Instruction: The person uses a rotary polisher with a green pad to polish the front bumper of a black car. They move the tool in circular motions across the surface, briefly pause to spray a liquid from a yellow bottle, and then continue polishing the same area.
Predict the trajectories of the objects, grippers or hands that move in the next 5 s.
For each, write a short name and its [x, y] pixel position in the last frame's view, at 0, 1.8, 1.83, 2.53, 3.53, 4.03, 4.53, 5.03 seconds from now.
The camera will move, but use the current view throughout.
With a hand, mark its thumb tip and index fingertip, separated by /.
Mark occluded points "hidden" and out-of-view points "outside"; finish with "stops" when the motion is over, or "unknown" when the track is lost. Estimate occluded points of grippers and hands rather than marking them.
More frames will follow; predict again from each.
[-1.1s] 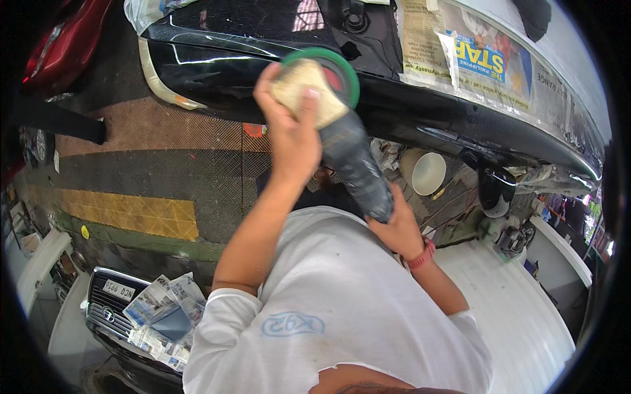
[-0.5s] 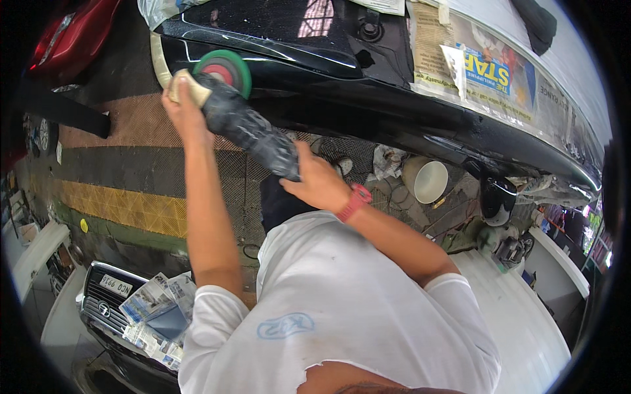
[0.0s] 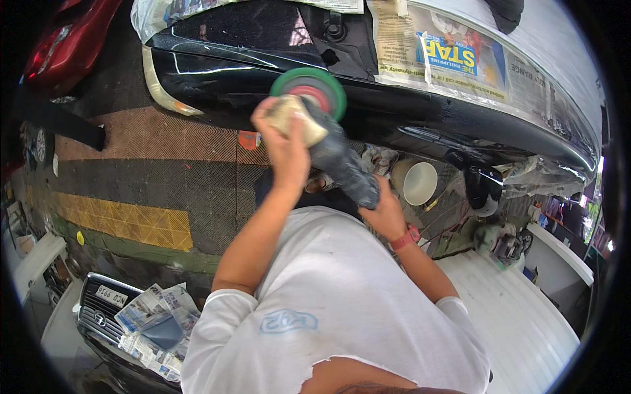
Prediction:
rotary polisher with green pad: [325, 143] [381, 163] [393, 167] [280, 139] [233, 136] [304, 142] [164, 116] [258, 134]
left hand: [296, 112]/[274, 98] [353, 100]/[333, 85] [370, 103]/[350, 85] [227, 89]/[217, 86] [185, 117]/[181, 114] [271, 129]/[249, 115] [138, 90]/[137, 89] [231, 103]/[216, 77]
right hand: [363, 206]/[373, 176] [401, 234]/[414, 195] [407, 235]/[421, 198] [325, 199]/[334, 159] [290, 179]/[292, 143] [354, 193]/[360, 165] [194, 164]/[207, 132] [279, 224]/[298, 201]

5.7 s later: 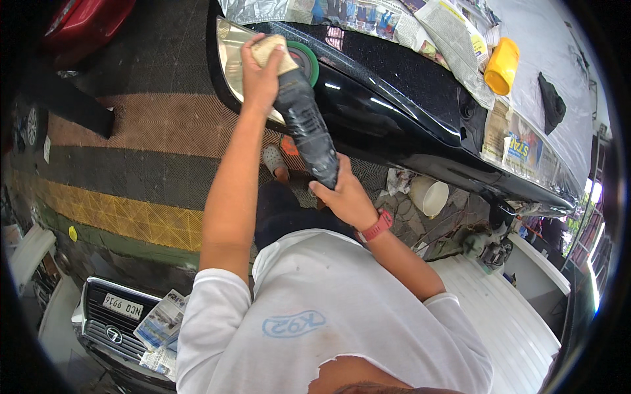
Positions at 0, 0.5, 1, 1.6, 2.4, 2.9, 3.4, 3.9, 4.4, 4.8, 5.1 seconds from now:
rotary polisher with green pad: [299, 106] [248, 83] [330, 146] [277, 114] [388, 169] [283, 128] [376, 185] [332, 164] [410, 187] [329, 169] [381, 178]
left hand: [282, 46]/[264, 36] [227, 31]/[217, 28] [313, 106]/[292, 87] [254, 60]/[238, 51] [397, 132]/[385, 102] [257, 83]/[240, 75] [376, 174]/[369, 152] [298, 143]/[287, 136] [402, 187]/[390, 174] [295, 154]/[284, 151] [359, 175]/[347, 168]
right hand: [315, 184]/[335, 154] [270, 151]/[291, 118] [346, 218]/[363, 190] [299, 185]/[318, 153] [368, 236]/[386, 216] [315, 195]/[331, 165] [376, 228]/[387, 213] [363, 200]/[372, 180] [427, 212]/[433, 202] [370, 193]/[377, 181] [413, 204]/[417, 192]

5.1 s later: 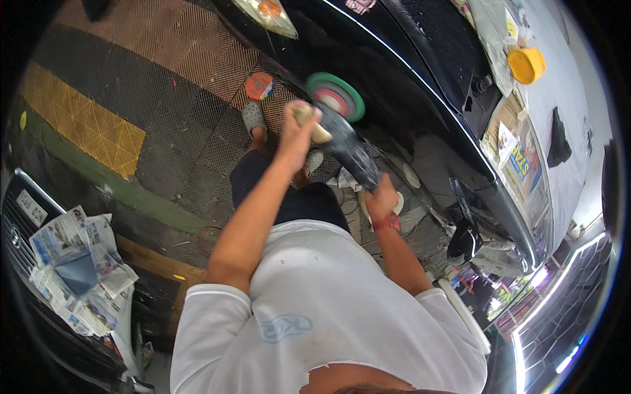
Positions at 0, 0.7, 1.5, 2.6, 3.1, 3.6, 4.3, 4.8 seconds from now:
rotary polisher with green pad: [342, 135] [295, 95] [287, 95] [277, 99] [366, 162] [295, 112] [362, 162] [289, 103]
left hand: [317, 110]/[304, 102] [264, 55]/[253, 54] [254, 58]/[246, 58] [247, 60]/[238, 60] [343, 142]/[333, 137] [263, 82]/[255, 81] [336, 138]/[328, 136] [254, 60]/[245, 62]
right hand: [368, 188]/[378, 175] [326, 153]/[341, 128] [330, 148]/[342, 125] [313, 148]/[326, 125] [388, 200]/[399, 184] [330, 159]/[341, 136] [391, 202]/[400, 184] [324, 153]/[339, 131]

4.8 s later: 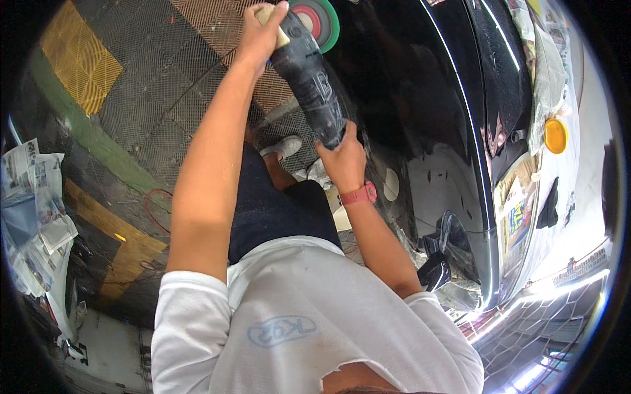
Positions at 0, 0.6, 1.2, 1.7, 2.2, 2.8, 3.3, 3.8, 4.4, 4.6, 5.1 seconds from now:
rotary polisher with green pad: [306, 75] [355, 158] [302, 58] [298, 61] [355, 148] [323, 84] [366, 185] [378, 219] [348, 159] [367, 198] [370, 191]
left hand: [288, 9]/[272, 11] [340, 119]/[326, 110] outside outside [355, 111]/[337, 93] [310, 28]/[291, 20] [362, 166]/[351, 150] [380, 206]/[368, 190] [336, 130]/[317, 114] [360, 178]/[349, 166] [364, 174]/[352, 160]
right hand: [322, 146]/[347, 126] [363, 217]/[381, 199] [302, 138]/[320, 122] [302, 140]/[325, 120] [350, 205]/[372, 189] [333, 162]/[357, 141] [367, 228]/[384, 217] [380, 251]/[394, 243] [360, 200]/[376, 187] [374, 235]/[387, 224] [374, 226]/[390, 215]

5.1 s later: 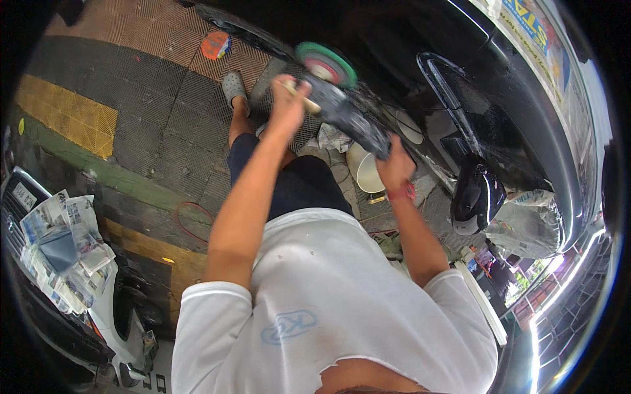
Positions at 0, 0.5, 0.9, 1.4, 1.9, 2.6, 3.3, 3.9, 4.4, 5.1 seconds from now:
rotary polisher with green pad: [340, 106] [309, 82] [395, 152] [288, 57] [381, 142] [373, 137] [297, 88] [349, 111] [336, 91] [303, 70]
left hand: [309, 84]/[293, 78] [282, 50]/[263, 37] [391, 158]/[385, 120] [278, 18]/outside [406, 169]/[417, 126] [404, 180]/[419, 132] [297, 79]/[281, 42] [368, 127]/[364, 78] [345, 88]/[332, 38] [280, 35]/[260, 7]
right hand: [379, 156]/[390, 134] [343, 140]/[359, 117] [396, 189]/[413, 172] [316, 121]/[334, 99] [357, 172]/[366, 160] [339, 169]/[346, 157] [312, 133]/[321, 122] [343, 154]/[353, 143] [340, 149]/[353, 137] [336, 135]/[347, 121]

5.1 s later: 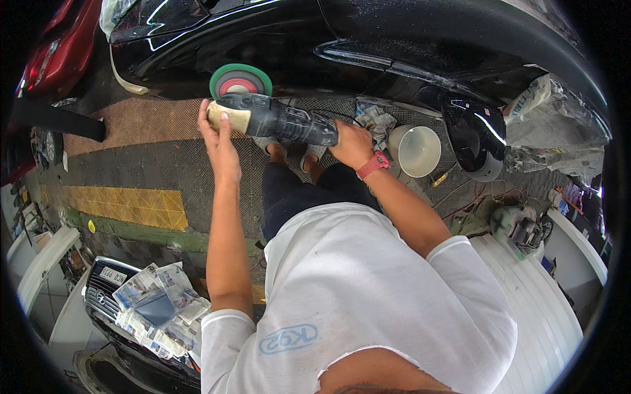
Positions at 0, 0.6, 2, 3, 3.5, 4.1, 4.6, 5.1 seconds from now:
rotary polisher with green pad: [266, 115] [342, 101] [300, 103] [169, 100] [344, 95] [145, 98] [208, 88] [214, 89]
left hand: [223, 112]/[208, 98] [300, 107]/[272, 72] [260, 96]/[233, 79] [123, 84]/[131, 84] [301, 36]/[278, 7] [110, 79]/[111, 79] [169, 45]/[160, 40] [176, 46]/[165, 37]
right hand: [332, 144]/[336, 128] [389, 149]/[402, 124] [361, 145]/[367, 125] [223, 139]/[231, 105] [372, 198]/[393, 168] [188, 142]/[201, 113] [264, 184]/[296, 145] [269, 195]/[295, 153]

